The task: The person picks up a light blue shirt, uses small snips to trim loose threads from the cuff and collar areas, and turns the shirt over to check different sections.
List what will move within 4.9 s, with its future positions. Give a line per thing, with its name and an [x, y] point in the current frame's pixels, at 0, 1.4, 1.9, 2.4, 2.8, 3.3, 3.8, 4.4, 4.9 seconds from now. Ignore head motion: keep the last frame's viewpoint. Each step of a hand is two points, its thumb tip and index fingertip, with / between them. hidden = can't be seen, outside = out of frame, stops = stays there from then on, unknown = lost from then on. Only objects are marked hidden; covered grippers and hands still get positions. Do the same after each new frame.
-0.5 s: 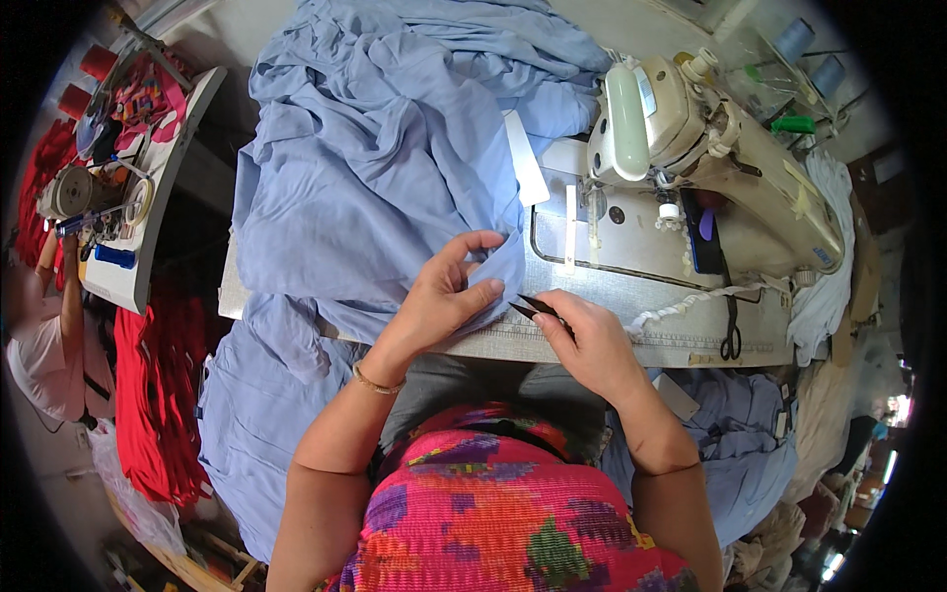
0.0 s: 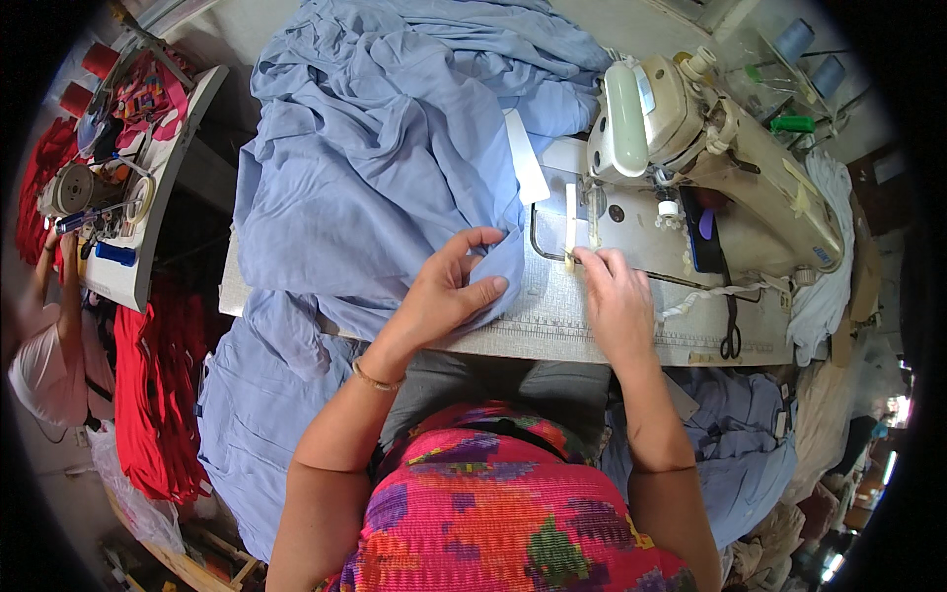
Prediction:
left hand: [508, 280]/[500, 235] [501, 285]/[502, 243] [502, 299]/[503, 239] [500, 296]/[505, 238] [496, 290]/[500, 242] [485, 320]/[498, 286] [487, 346]/[494, 329] [483, 307]/[479, 298] [484, 304]/[480, 298]
right hand: [587, 279]/[585, 258] [519, 312]/[530, 298] [527, 317]/[523, 304] [521, 320]/[518, 316] [522, 311]/[516, 303] [507, 327]/[486, 311] [505, 298]/[500, 283] [500, 296]/[501, 258] [501, 295]/[501, 260]

